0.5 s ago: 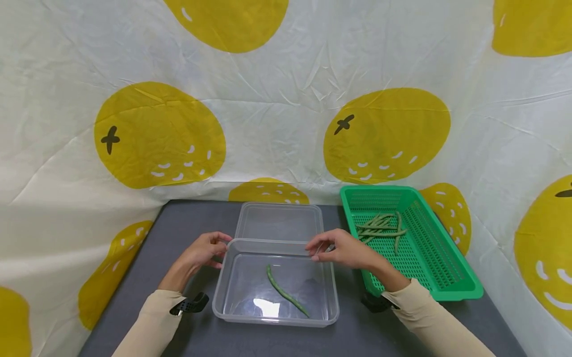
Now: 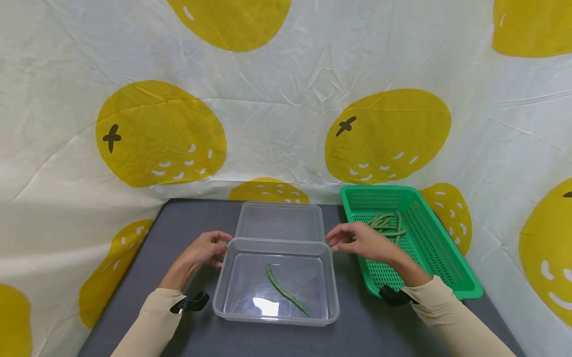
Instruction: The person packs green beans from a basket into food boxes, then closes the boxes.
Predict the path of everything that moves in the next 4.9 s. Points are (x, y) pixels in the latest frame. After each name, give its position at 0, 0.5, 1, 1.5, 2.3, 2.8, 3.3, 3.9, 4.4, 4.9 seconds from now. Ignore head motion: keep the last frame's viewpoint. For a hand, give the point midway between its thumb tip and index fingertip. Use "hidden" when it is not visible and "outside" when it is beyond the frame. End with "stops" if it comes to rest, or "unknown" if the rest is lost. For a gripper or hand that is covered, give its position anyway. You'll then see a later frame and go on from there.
right hand: (336, 247) (361, 232) (375, 229) (383, 228) (388, 232) (389, 236) (389, 236) (388, 239) (388, 234) (384, 231)

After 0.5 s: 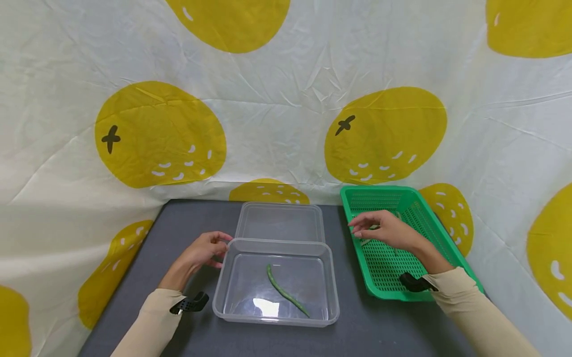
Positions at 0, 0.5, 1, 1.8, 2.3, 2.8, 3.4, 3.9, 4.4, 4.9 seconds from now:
right hand: (361, 233) (375, 229) (383, 229) (388, 233) (389, 237) (389, 237) (388, 240) (388, 235) (384, 232) (380, 230)

